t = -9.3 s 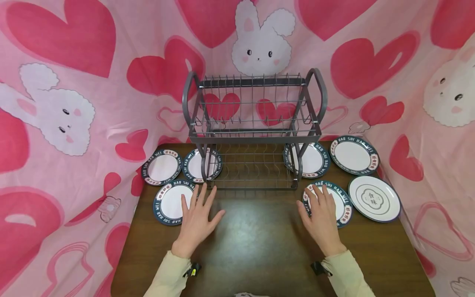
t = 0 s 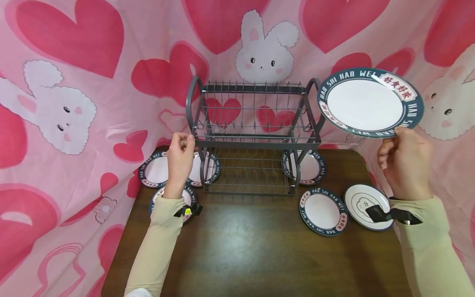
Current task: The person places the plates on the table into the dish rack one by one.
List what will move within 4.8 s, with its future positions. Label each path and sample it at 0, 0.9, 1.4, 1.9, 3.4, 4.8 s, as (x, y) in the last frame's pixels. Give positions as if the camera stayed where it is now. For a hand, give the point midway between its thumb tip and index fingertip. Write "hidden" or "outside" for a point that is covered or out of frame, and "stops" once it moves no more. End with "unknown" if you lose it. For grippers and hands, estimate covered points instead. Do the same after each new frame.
white plate with dark blue lettered rim: (370, 102) (351, 82) (344, 76) (334, 77) (314, 88) (314, 90)
right hand: (395, 130) (377, 105) (370, 100) (361, 95) (333, 98) (339, 110)

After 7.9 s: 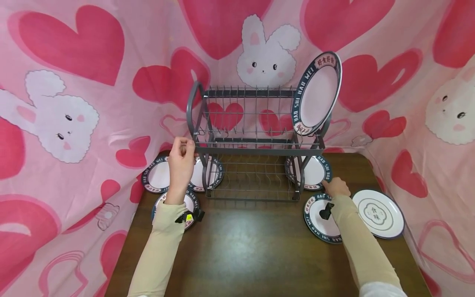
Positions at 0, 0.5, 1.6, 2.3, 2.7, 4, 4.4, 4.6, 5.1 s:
white plate with dark blue lettered rim: (309, 171) (310, 171) (318, 171) (326, 174) (336, 176) (372, 182) (384, 184) (388, 183) (401, 173)
right hand: (328, 187) (329, 187) (333, 186) (344, 191) (358, 195) (408, 206) (426, 209) (433, 208) (455, 198)

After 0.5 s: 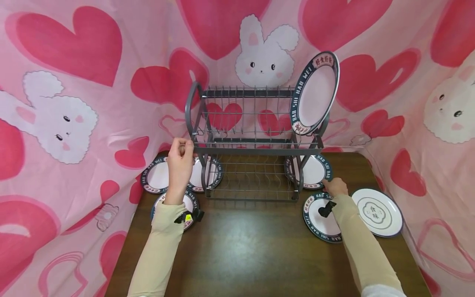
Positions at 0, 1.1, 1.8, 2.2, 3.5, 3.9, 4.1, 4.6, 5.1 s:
white plate with dark blue lettered rim: (309, 170) (317, 170) (325, 173) (335, 175) (370, 181) (381, 182) (386, 181) (398, 171) (399, 145)
right hand: (328, 186) (331, 185) (343, 190) (357, 194) (406, 204) (424, 207) (430, 206) (452, 196) (458, 163)

